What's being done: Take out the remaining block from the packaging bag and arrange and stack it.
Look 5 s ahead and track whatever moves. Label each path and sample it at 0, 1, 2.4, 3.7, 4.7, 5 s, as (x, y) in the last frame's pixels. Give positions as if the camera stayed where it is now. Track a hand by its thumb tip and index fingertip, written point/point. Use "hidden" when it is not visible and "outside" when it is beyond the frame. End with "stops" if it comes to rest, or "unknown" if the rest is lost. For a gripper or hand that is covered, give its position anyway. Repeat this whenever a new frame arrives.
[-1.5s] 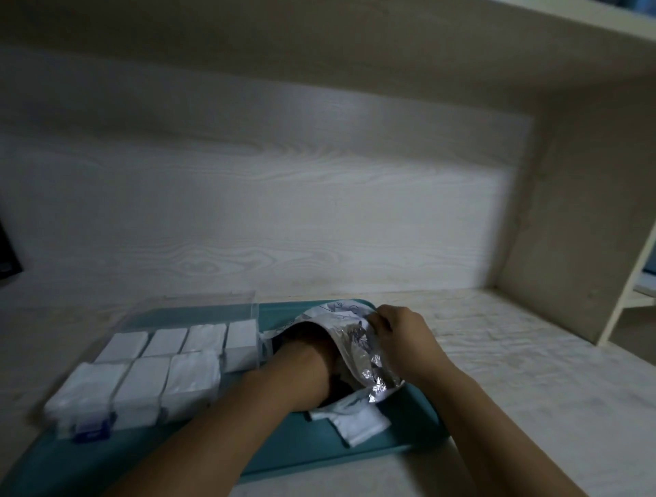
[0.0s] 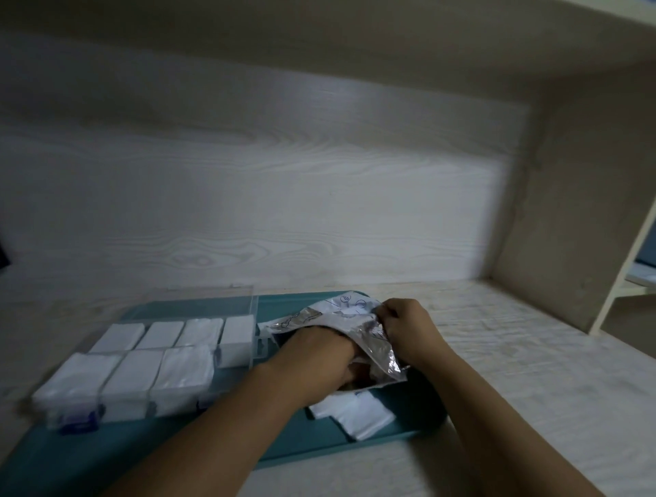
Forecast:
silver foil bag: (346, 330) (349, 322) (460, 332) stops
stack of white cotton pads: hidden hidden (282, 333) (304, 317) (280, 313) (281, 317)
white cotton pad: hidden hidden hidden (339, 321) (328, 293) (295, 315)
left hand: (367, 365)/(377, 334) (351, 364)/(357, 370) (288, 359)/(316, 315) (293, 339)/(323, 299) (284, 314)/(281, 311) (273, 297)/(304, 305)
right hand: (381, 312)/(386, 330) (380, 289)/(387, 317) (328, 350)/(327, 339) (328, 325)/(321, 308) (353, 281)/(337, 273) (322, 305)/(308, 302)

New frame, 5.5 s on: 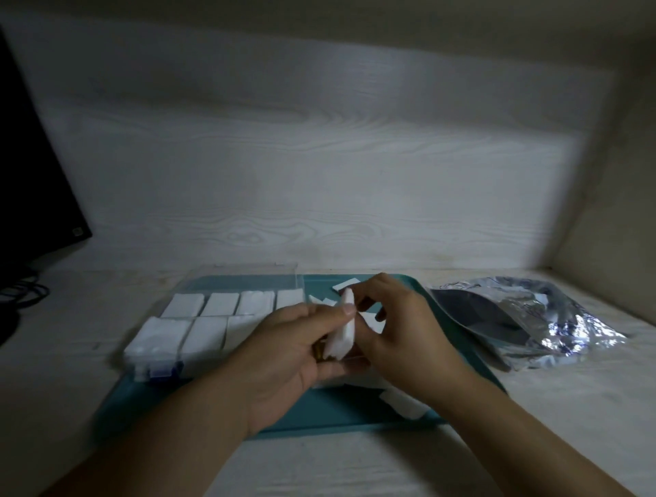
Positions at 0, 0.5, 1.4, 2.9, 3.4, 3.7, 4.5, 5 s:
stack of white cotton pads: (341, 328) (320, 327) (322, 328) (314, 351) (306, 341) (307, 342) (305, 344) (310, 340)
left hand: (350, 306)/(356, 323) (320, 300)/(348, 301) (323, 300)/(351, 302) (334, 340)/(349, 327) (331, 333)/(341, 323) (333, 342)/(341, 336) (332, 330)/(343, 322) (324, 320)/(339, 316)
right hand: (344, 309)/(338, 301) (301, 360)/(318, 266) (310, 369)/(332, 255) (302, 389)/(286, 284) (300, 387)/(297, 290) (301, 387)/(288, 315) (298, 384)/(295, 286) (298, 380)/(299, 277)

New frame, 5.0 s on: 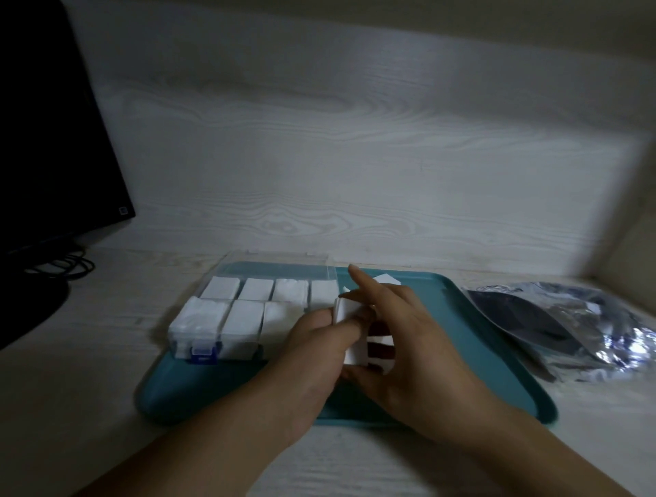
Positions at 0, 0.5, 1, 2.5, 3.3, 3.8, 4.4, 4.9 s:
stack of white cotton pads: (352, 331) (315, 303) (327, 320) (330, 323) (344, 328) (344, 331) (346, 338) (359, 345)
white cotton pad: hidden (401, 326) (404, 316) (405, 328) (350, 325) (384, 279) (379, 330) (369, 341)
left hand: (365, 313)/(380, 309) (309, 260)/(338, 276) (316, 274)/(353, 295) (320, 275)/(355, 299) (331, 281)/(367, 299) (335, 283)/(371, 301) (345, 292)/(378, 306) (353, 295)/(387, 298)
right hand: (339, 369)/(347, 266) (380, 324)/(381, 301) (406, 315)/(408, 290) (386, 333)/(386, 282) (348, 342)/(347, 289) (404, 282)/(410, 249) (394, 317)/(382, 251) (369, 321)/(370, 285)

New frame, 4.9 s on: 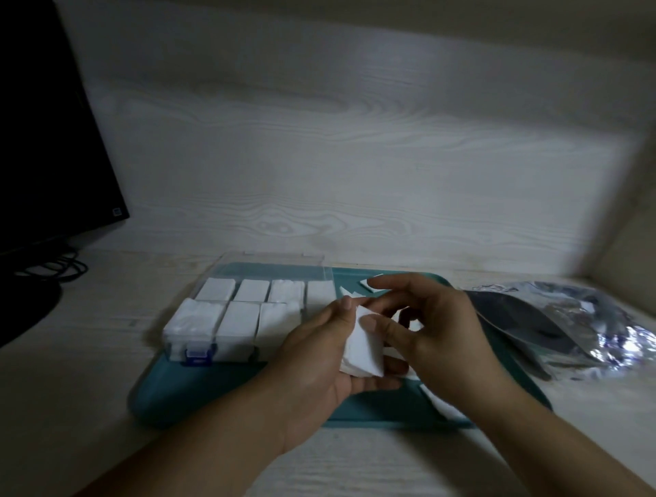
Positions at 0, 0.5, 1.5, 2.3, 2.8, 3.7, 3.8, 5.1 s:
stack of white cotton pads: (356, 345) (354, 332) (320, 308) (321, 314) (359, 346) (352, 326) (351, 324) (340, 315)
white cotton pad: hidden hidden (394, 340) (387, 319) (365, 341) hidden hidden hidden
left hand: (349, 296)/(384, 298) (343, 289)/(379, 299) (313, 271)/(337, 273) (312, 276)/(338, 284) (359, 302)/(391, 304) (339, 288)/(373, 280) (341, 288)/(380, 283) (342, 284)/(367, 270)
right hand: (366, 321)/(366, 285) (345, 367)/(351, 300) (375, 336)/(363, 308) (400, 302)/(395, 304) (368, 313)/(367, 312) (346, 357)/(351, 274) (346, 356)/(352, 273) (356, 342)/(370, 256)

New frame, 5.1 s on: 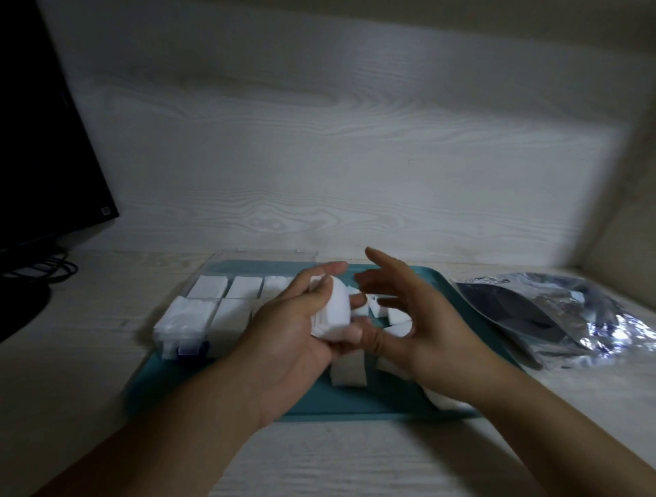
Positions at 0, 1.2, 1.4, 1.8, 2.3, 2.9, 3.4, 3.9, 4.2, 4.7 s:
stack of white cotton pads: (331, 309) (313, 305) (324, 316) (340, 329) (342, 322) (342, 322) (323, 310) (330, 318) (338, 323) (337, 327)
white cotton pad: (348, 369) (364, 349) (373, 312) (354, 315) hidden hidden hidden hidden hidden hidden
few white cotton pads: hidden (408, 361) (408, 361) (408, 361) (408, 361) (408, 361) (408, 361) (402, 343) (399, 335) (366, 318)
left hand: (332, 278)/(358, 264) (305, 271)/(330, 269) (321, 282)/(345, 276) (340, 292)/(367, 278) (340, 287)/(367, 279) (339, 285)/(364, 274) (318, 277)/(340, 273) (328, 286)/(350, 283) (338, 294)/(363, 293) (344, 296)/(367, 289)
right hand: (347, 335)/(361, 250) (360, 332)/(350, 318) (384, 298)/(376, 271) (359, 310)/(358, 273) (336, 357)/(345, 261) (339, 355)/(344, 264) (405, 326)/(401, 309) (397, 324)/(396, 326) (398, 312)/(396, 318) (365, 323)/(359, 291)

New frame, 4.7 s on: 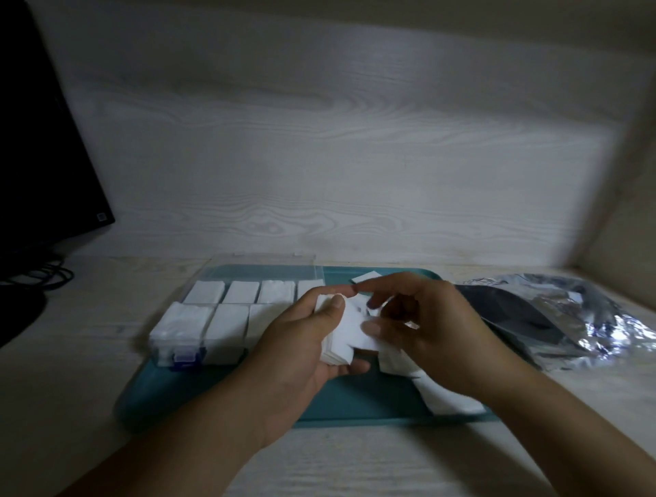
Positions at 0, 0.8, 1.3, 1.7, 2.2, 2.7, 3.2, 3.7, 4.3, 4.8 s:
stack of white cotton pads: (334, 332) (344, 328) (350, 328) (332, 321) (338, 328) (339, 335) (330, 322) (336, 336) (333, 327) (331, 320)
left hand: (341, 300)/(364, 292) (345, 298)/(372, 283) (354, 305)/(375, 292) (347, 297)/(360, 278) (372, 317)/(369, 286) (359, 338)/(378, 299) (344, 332)/(332, 266) (354, 344)/(328, 270) (349, 354)/(318, 250) (349, 328)/(335, 258)
right hand: (363, 328)/(355, 296) (356, 315)/(361, 295) (369, 308)/(368, 302) (362, 325)/(359, 295) (337, 368)/(344, 259) (327, 376)/(336, 263) (358, 346)/(334, 303) (345, 327)/(343, 319) (345, 345)/(352, 334) (381, 298)/(382, 303)

